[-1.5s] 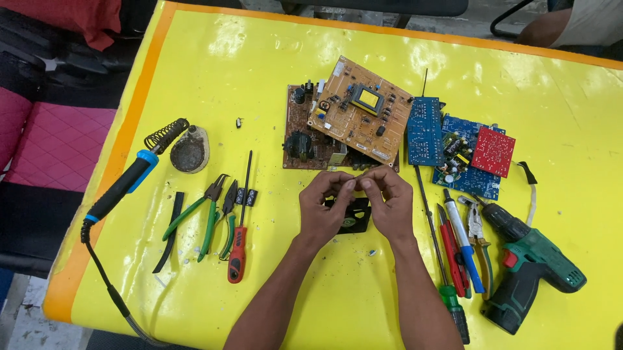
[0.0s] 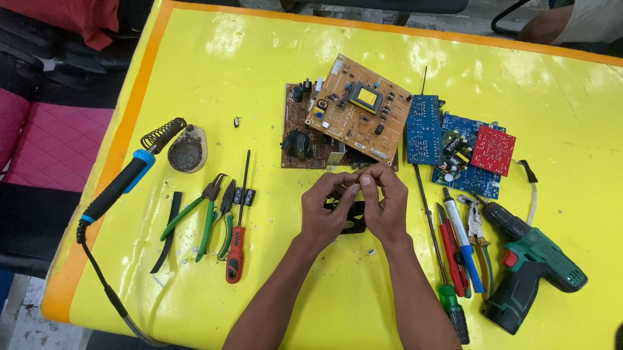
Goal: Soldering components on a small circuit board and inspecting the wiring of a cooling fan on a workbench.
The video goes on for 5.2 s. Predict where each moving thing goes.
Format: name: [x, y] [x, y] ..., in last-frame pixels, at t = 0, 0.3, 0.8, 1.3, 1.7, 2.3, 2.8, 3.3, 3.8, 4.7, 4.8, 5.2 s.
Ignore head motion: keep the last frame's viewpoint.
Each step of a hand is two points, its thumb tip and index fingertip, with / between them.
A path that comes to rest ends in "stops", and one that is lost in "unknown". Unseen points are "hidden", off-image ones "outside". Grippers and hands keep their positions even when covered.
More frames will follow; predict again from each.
small black cooling fan with wires: [349, 217] [348, 217] [348, 217] [348, 218] [348, 217] [346, 217] [347, 219] [344, 216] [349, 194] [347, 189] [347, 190] [346, 195]
left hand: [352, 183]/[355, 177] [345, 181]/[349, 179] [341, 180]/[348, 179] [340, 181]/[351, 176] [352, 185]/[356, 179] [349, 182]/[352, 176] [350, 183]/[354, 177] [334, 173]/[332, 165] [335, 196]/[331, 185] [330, 187]/[329, 175] [328, 187]/[326, 177] [326, 190]/[326, 181]
right hand: [371, 173]/[363, 182] [361, 181]/[358, 184] [361, 180]/[357, 186] [366, 176]/[361, 177] [371, 175]/[367, 183] [365, 177]/[360, 177] [363, 175]/[360, 180] [340, 199]/[334, 182] [362, 182]/[364, 163] [365, 192]/[371, 167] [365, 193]/[372, 168] [372, 194]/[371, 172]

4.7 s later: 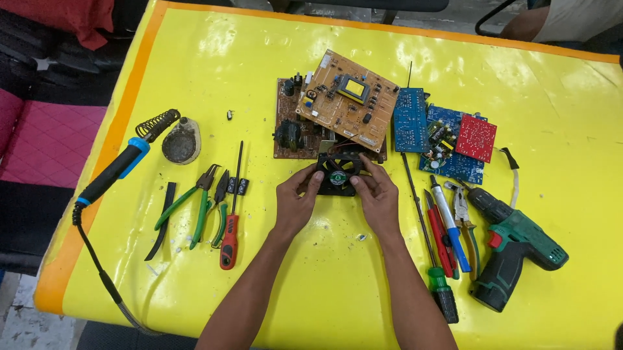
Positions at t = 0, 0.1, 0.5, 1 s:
small black cooling fan with wires: [338, 176] [337, 177] [336, 182] [335, 196]
left hand: [321, 174]/[320, 164] [319, 174]/[317, 165] [317, 178]/[317, 170] [320, 191]/[313, 195]
right hand: [354, 179]/[360, 155] [354, 180]/[361, 156] [361, 181]/[360, 160] [355, 187]/[350, 170]

